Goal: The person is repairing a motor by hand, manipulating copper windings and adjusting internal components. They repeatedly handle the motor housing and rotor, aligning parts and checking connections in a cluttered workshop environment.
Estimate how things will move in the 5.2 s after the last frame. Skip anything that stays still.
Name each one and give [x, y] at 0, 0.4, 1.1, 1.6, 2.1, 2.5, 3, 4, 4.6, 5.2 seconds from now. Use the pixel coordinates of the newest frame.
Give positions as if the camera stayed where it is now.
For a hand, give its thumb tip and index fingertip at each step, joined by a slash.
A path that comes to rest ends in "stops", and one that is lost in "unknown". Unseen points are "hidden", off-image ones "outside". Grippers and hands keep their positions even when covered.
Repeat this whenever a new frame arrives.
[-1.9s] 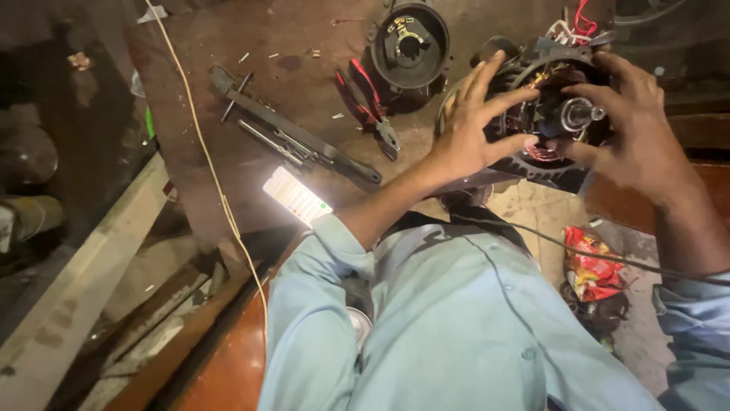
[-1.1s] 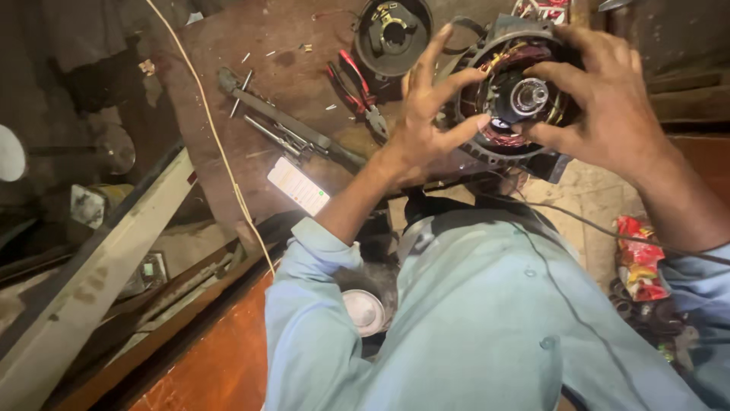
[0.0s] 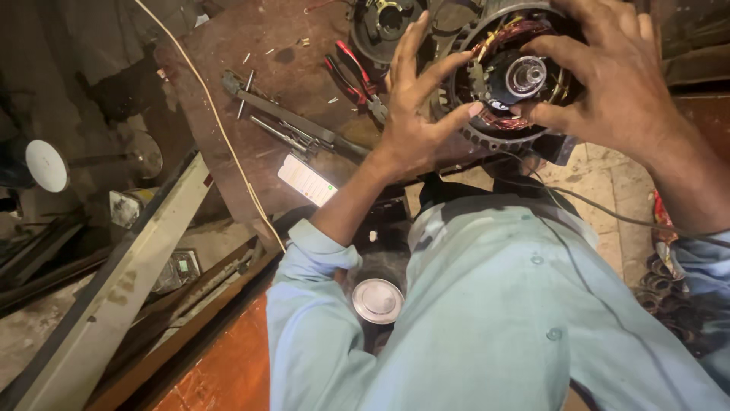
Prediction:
left hand: [476, 111]/[469, 55] [478, 117]/[477, 64] [480, 118]/[474, 65] [480, 116]/[482, 58] [486, 111]/[485, 51] [483, 117]/[488, 52] [485, 117]/[477, 60] [483, 112]/[498, 56] [480, 105]/[487, 42] [482, 109]/[483, 49]
right hand: [525, 117]/[541, 52] [525, 120]/[538, 53] [522, 123]/[540, 55] [529, 118]/[539, 53] [531, 114]/[542, 55] [528, 119]/[546, 65] [525, 115]/[534, 49] [526, 118]/[516, 55] [524, 115]/[512, 52] [522, 120]/[511, 49]

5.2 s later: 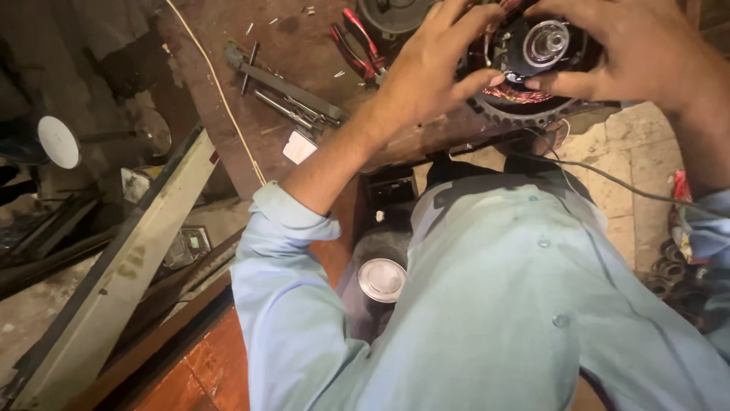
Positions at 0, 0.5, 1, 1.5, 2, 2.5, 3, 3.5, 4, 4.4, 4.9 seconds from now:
open motor housing with copper windings: [533, 50] [533, 49] [535, 50] [547, 46] [577, 48] [560, 62] [547, 64] [546, 57] [544, 59] [541, 61] [538, 54]
black rotor with steel shaft and bearing: [546, 43] [542, 43] [540, 44] [554, 45] [572, 57] [551, 69] [537, 70] [534, 62] [527, 64] [520, 67] [519, 59]
left hand: [498, 78]/[503, 6] [500, 80]/[495, 26] [492, 65]/[498, 42] [492, 73]/[498, 37] [506, 84]/[522, 48] [498, 94]/[515, 67] [499, 85]/[504, 66] [494, 72]/[503, 52] [486, 74]/[497, 57] [493, 79]/[499, 53] [486, 70]/[492, 52]
right hand: [544, 89]/[536, 7] [541, 89]/[529, 15] [531, 89]/[525, 17] unknown

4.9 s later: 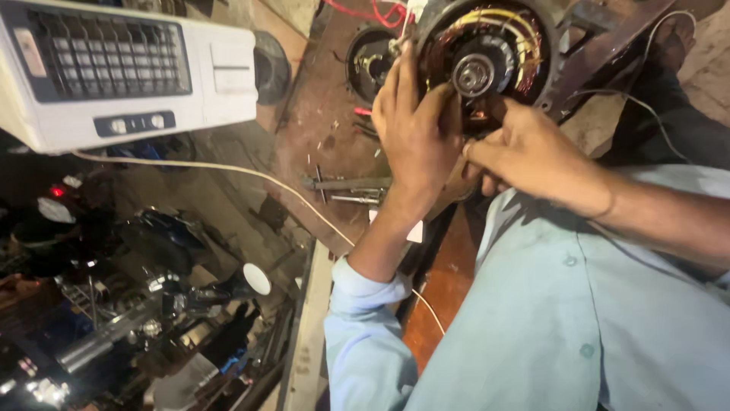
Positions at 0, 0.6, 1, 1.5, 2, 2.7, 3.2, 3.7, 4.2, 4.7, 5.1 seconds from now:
open motor housing with copper windings: [486, 59] [484, 66] [475, 64] [473, 68] [480, 89] [465, 79] [447, 87] [445, 62] [455, 58] [462, 48] [460, 45]
black rotor with steel shaft and bearing: [473, 74] [471, 80] [462, 77] [463, 79] [470, 99] [463, 75] [445, 87] [449, 67] [459, 65] [472, 49] [468, 51]
left hand: [455, 99]/[447, 85] [451, 103]/[445, 93] [448, 101]/[441, 91] [448, 108]/[440, 100] [447, 121]/[438, 114] [444, 107]/[434, 99] [432, 112]/[420, 104] [429, 96]/[419, 88] [436, 94]/[429, 85] [434, 120]/[423, 98] [451, 128]/[433, 84]
right hand: [469, 150]/[460, 116] [474, 151]/[470, 121] [462, 143]/[464, 117] [467, 135]/[484, 125] [468, 153]/[469, 151] [386, 129]/[384, 108] [462, 141]/[454, 114] [458, 130]/[464, 109] [447, 117]/[456, 101] [455, 102]/[467, 87] [454, 103]/[467, 86]

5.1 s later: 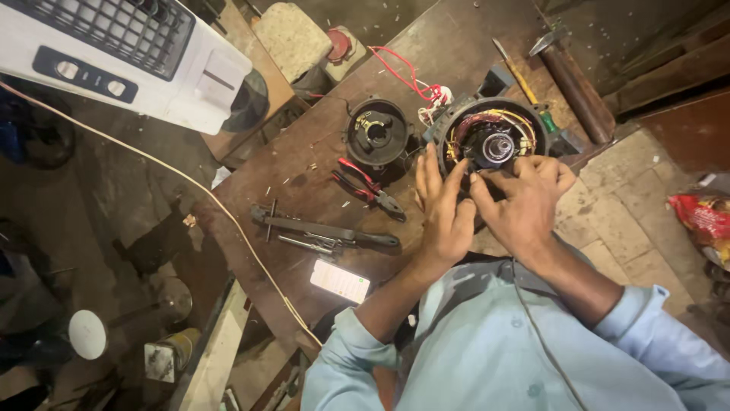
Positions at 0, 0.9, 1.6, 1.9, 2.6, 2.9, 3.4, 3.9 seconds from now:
open motor housing with copper windings: [493, 142] [480, 144] [478, 139] [477, 138] [475, 142] [471, 144] [471, 149] [469, 150]
black rotor with steel shaft and bearing: [497, 147] [487, 148] [479, 142] [476, 142] [474, 146] [469, 148] [465, 156] [461, 155]
left hand: [466, 199]/[463, 161] [458, 181]/[453, 159] [458, 182]/[448, 154] [456, 180]/[447, 153] [453, 172]/[448, 156] [450, 172]/[446, 159] [446, 176]/[443, 159] [443, 177]/[444, 159]
right hand: [473, 181]/[484, 173] [481, 183]/[492, 177] [471, 199]/[476, 172] [470, 195]/[473, 173] [468, 205]/[462, 175] [467, 207]/[457, 177] [465, 211]/[459, 194] [458, 215]/[454, 184]

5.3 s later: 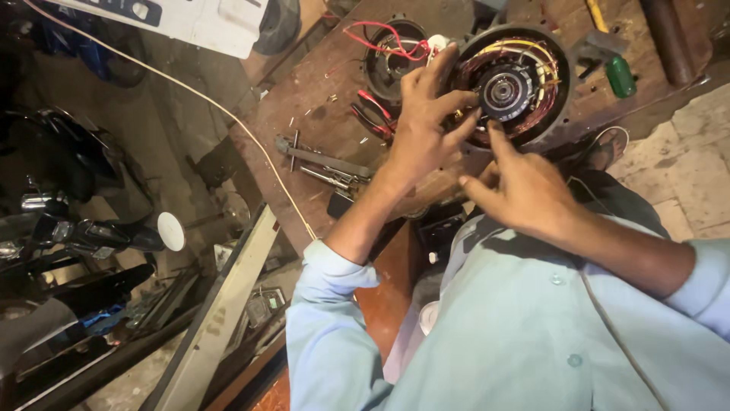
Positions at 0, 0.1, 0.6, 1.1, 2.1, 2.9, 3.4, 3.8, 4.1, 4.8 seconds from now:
open motor housing with copper windings: [509, 87] [506, 88] [507, 91] [505, 95] [508, 92] [504, 87] [507, 90] [508, 72] [499, 54] [487, 58]
black rotor with steel shaft and bearing: [502, 90] [502, 91] [504, 96] [501, 100] [496, 100] [502, 91] [509, 90] [513, 69] [507, 51] [494, 57]
left hand: [473, 116]/[476, 96] [474, 117]/[475, 96] [472, 123]/[467, 105] [463, 123]/[460, 101] [469, 118]/[468, 100] [471, 109]/[470, 91] [476, 107]/[473, 93] [471, 106]/[473, 82] [474, 94]/[472, 70] [460, 89]/[437, 78]
right hand: [471, 183]/[497, 119] [475, 178]/[495, 119] [479, 172]/[494, 124] [479, 172]/[497, 130] [479, 170]/[487, 131] [498, 142]/[504, 130] [514, 63]/[497, 38] [476, 54]/[463, 53] [474, 59]/[452, 67] [472, 28]/[447, 61]

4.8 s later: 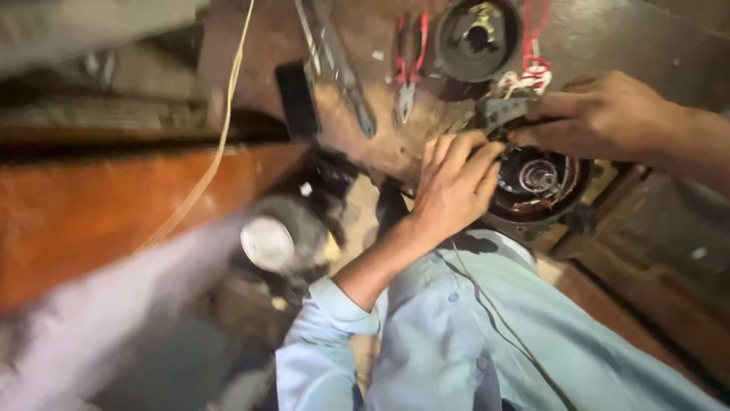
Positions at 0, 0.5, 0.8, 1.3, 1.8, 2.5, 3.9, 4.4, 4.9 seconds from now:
open motor housing with copper windings: [534, 171] [539, 153] [536, 149] [535, 152] [526, 154] [526, 150] [533, 135] [519, 139] [519, 140]
black rotor with steel shaft and bearing: [537, 177] [550, 165] [550, 162] [546, 166] [536, 164] [537, 157] [544, 140] [531, 148] [533, 149]
left hand: [497, 163]/[500, 138] [494, 165]/[498, 134] [496, 166]/[497, 136] [502, 160]/[498, 151] [484, 149]/[490, 140] [477, 148]/[477, 146] [497, 129]/[494, 110] [467, 158]/[484, 135] [487, 152]/[480, 142]
right hand: [549, 136]/[514, 132] [572, 125]/[536, 121] [548, 128]/[526, 117] [539, 130]/[520, 120] [538, 128]/[517, 117] [530, 118]/[517, 108] [536, 97]/[526, 94] [521, 120]/[508, 104] [521, 117]/[512, 106]

